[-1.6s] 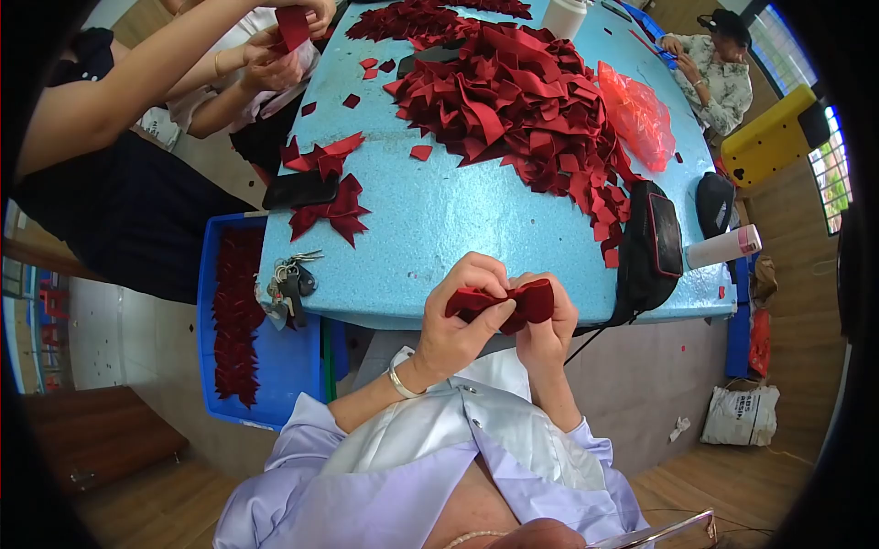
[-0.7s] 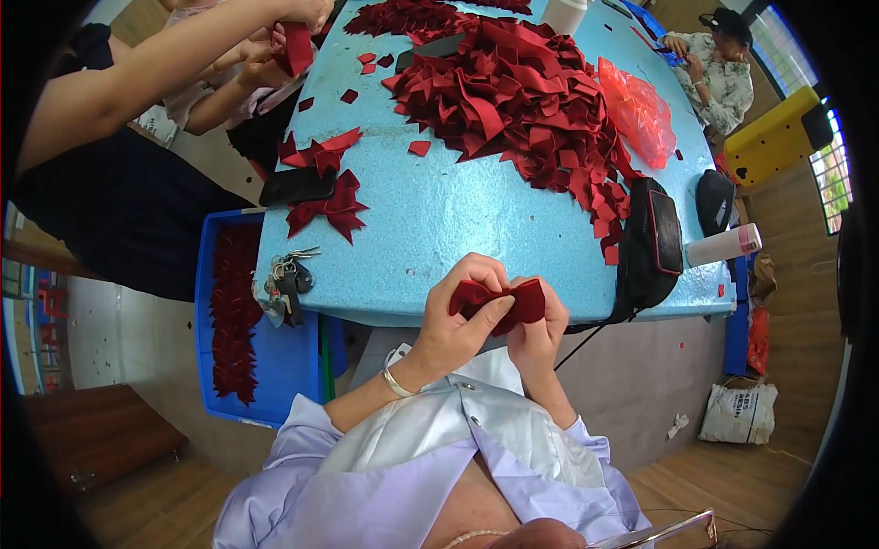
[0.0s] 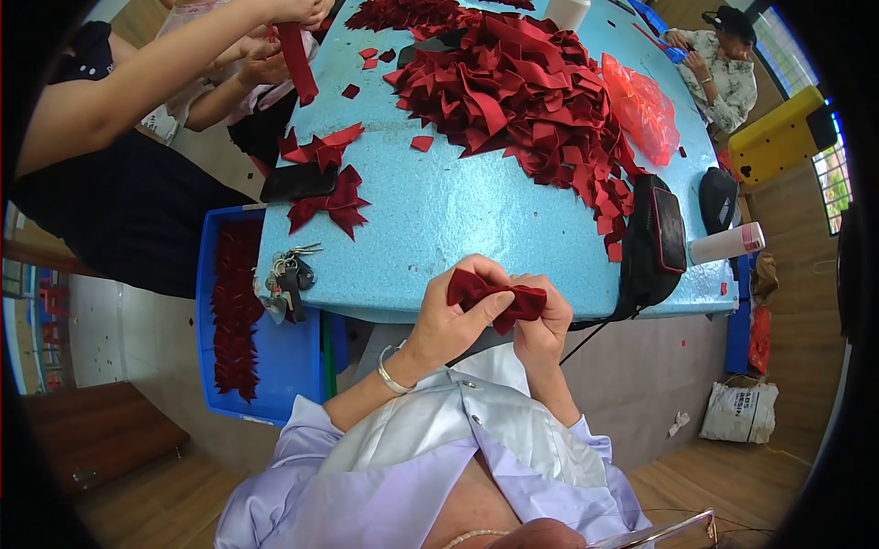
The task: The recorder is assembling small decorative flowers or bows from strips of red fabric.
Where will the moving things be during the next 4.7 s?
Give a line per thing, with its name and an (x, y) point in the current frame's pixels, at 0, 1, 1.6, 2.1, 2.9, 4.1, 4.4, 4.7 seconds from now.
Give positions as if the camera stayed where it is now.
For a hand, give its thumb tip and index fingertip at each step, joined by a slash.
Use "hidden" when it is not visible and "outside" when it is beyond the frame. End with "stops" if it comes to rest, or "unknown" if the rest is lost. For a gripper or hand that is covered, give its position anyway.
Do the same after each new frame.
dark red ribbon bow: (500, 298) (488, 284) (491, 282) (497, 290) (497, 286) (520, 300) (512, 309) (516, 309)
left hand: (505, 294)/(497, 283) (484, 274)/(485, 275) (491, 277)/(488, 262) (496, 281)/(496, 274) (497, 281)/(501, 278) (509, 288)/(504, 283) (508, 290)/(505, 290) (520, 301)/(516, 300)
right hand: (514, 296)/(511, 295) (523, 283)/(532, 267) (522, 280)/(526, 275) (522, 277)/(512, 284) (534, 266)/(528, 276) (530, 274)/(523, 290) (533, 280)/(524, 298) (540, 279)/(527, 295)

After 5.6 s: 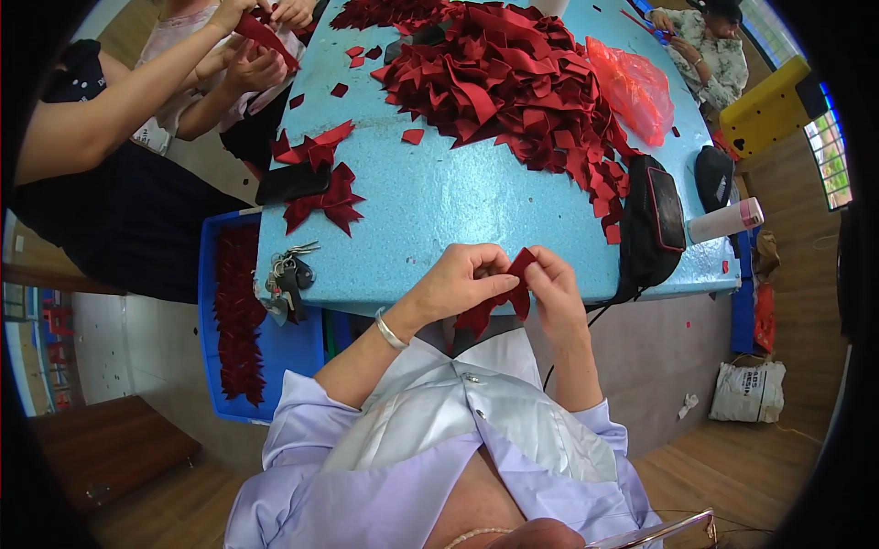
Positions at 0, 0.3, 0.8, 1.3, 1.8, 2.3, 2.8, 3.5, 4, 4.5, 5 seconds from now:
dark red ribbon bow: (510, 287) (509, 276) (505, 257) (516, 265) (513, 265) (516, 262) (514, 265) (506, 275) (504, 275) (498, 278) (492, 280)
left hand: (513, 283)/(512, 282) (498, 264)/(503, 252) (497, 259)/(496, 250) (511, 261)/(507, 250) (491, 267)/(496, 260) (485, 272)/(488, 270) (503, 266)/(501, 259) (494, 270)/(494, 273) (492, 271)/(494, 273) (485, 270)/(491, 266) (478, 274)/(478, 268)
right hand: (530, 258)/(525, 266) (536, 253)/(530, 257) (524, 270)/(520, 279) (532, 260)/(529, 257) (521, 259)/(520, 255) (525, 257)/(527, 254) (526, 263)/(527, 258) (524, 257)/(525, 254) (521, 263)/(520, 258) (510, 274)/(512, 268) (508, 276)/(513, 266)

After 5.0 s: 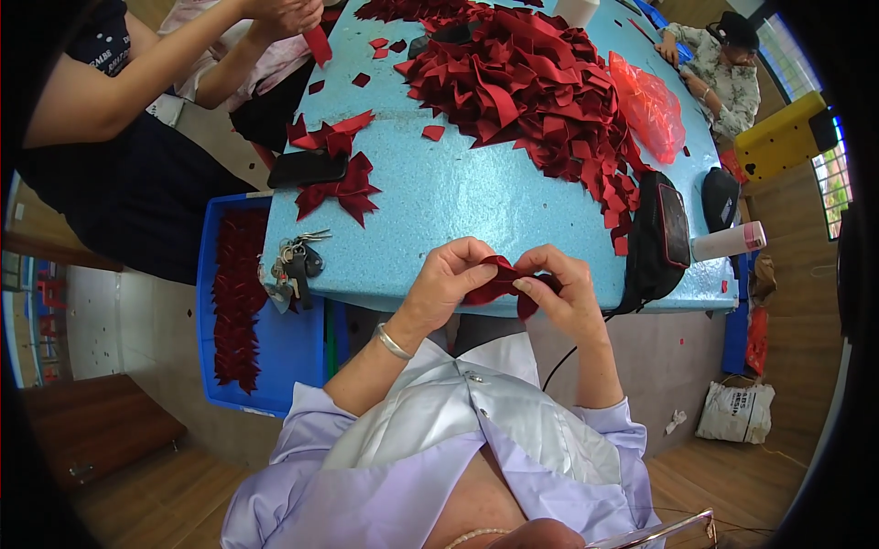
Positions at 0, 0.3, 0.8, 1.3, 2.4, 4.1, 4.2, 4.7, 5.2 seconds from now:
dark red ribbon bow: (505, 279) (502, 292) (504, 261) (496, 255) (496, 260) (503, 257) (505, 259) (500, 258) (494, 256)
left hand: (492, 272)/(492, 266) (500, 279)/(500, 272) (502, 280)/(506, 259) (498, 285)/(502, 261) (492, 288)/(500, 266) (501, 315)/(507, 256) (501, 318)/(508, 259) unknown
right hand: (522, 276)/(527, 267) (504, 262)/(515, 261) (483, 231)/(487, 231) (508, 228)/(501, 218) (528, 261)/(531, 253) (512, 330)/(519, 293) (525, 346)/(527, 316) (536, 311)/(543, 288) (528, 296)/(526, 262)

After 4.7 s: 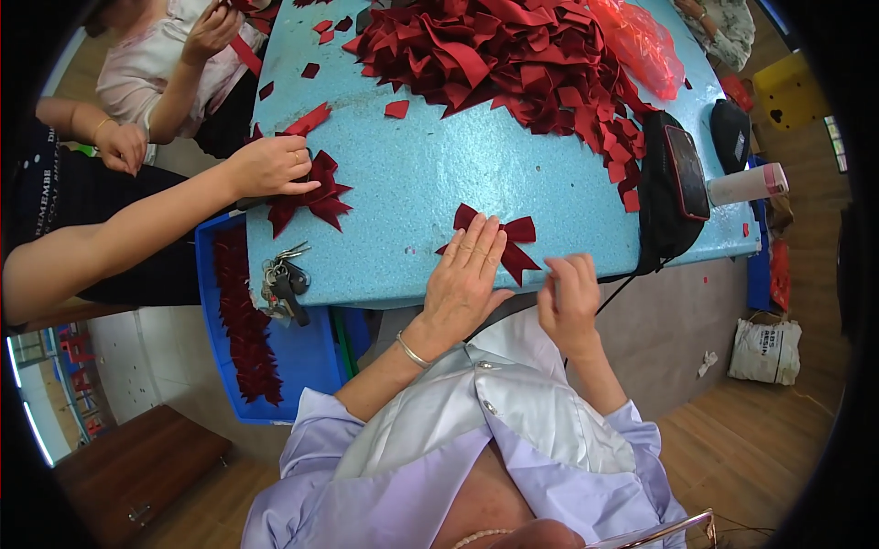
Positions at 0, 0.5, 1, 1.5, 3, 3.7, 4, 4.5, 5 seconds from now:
dark red ribbon bow: (495, 236) (488, 236) (476, 232) (475, 230) (492, 251) (488, 238) stops
right hand: (543, 287)/(548, 263) (532, 274)/(523, 239) (504, 268)/(488, 231) (505, 265)/(491, 233) (465, 232)/(469, 224) (486, 220)/(474, 211) (492, 202)/(475, 177) (555, 230)/(556, 219) (537, 226)/(543, 217)

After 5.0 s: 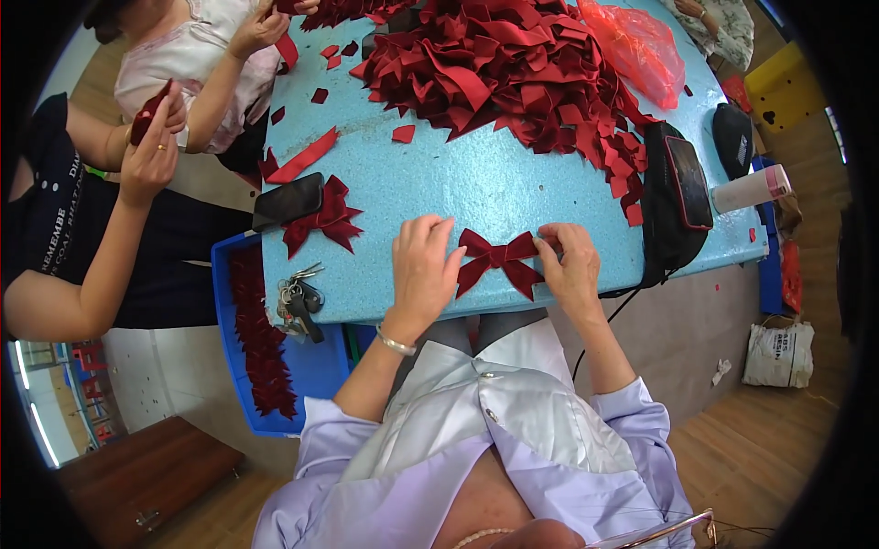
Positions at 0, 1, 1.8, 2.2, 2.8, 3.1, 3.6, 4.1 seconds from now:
dark red ribbon bow: (497, 255) (482, 241) (432, 238) (447, 257) (440, 272) (414, 264) (390, 263) (341, 259)
left hand: (461, 251)/(455, 227) (461, 232)/(455, 208) (440, 236)/(437, 229) (443, 250)/(443, 247) (433, 269)/(432, 248) (406, 264)/(404, 236) (393, 266)/(387, 257) (336, 259)/(336, 259)
right hand: (543, 243)/(548, 235) (499, 230)/(496, 223) (435, 226)/(434, 213) (427, 230)/(437, 230) (429, 200)/(438, 226) (417, 190)/(419, 214) (408, 179)/(413, 195) (360, 225)/(362, 245)

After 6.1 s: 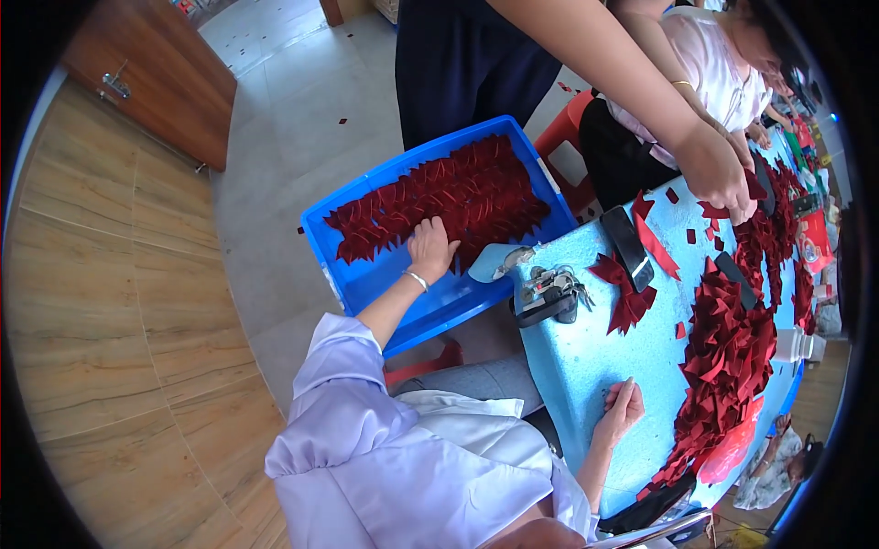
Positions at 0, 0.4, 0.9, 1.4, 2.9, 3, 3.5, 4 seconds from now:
long red ribbon strip: hidden hidden hidden hidden (658, 459) (649, 455) (622, 427) (633, 458)
left hand: (457, 244)/(439, 224) (452, 255)/(440, 229) (461, 278)/(459, 257) (606, 424)/(623, 421) (713, 390)/(722, 389) (701, 383)/(717, 377) (612, 330)/(643, 318) (618, 393)/(654, 388)
right hand: (632, 380)/(612, 392) (614, 380)/(597, 390) (668, 389)/(663, 392) (696, 379)/(705, 375) (580, 541)/(587, 538) (596, 530)/(603, 526) (634, 500)/(648, 493) (627, 409)/(623, 407)

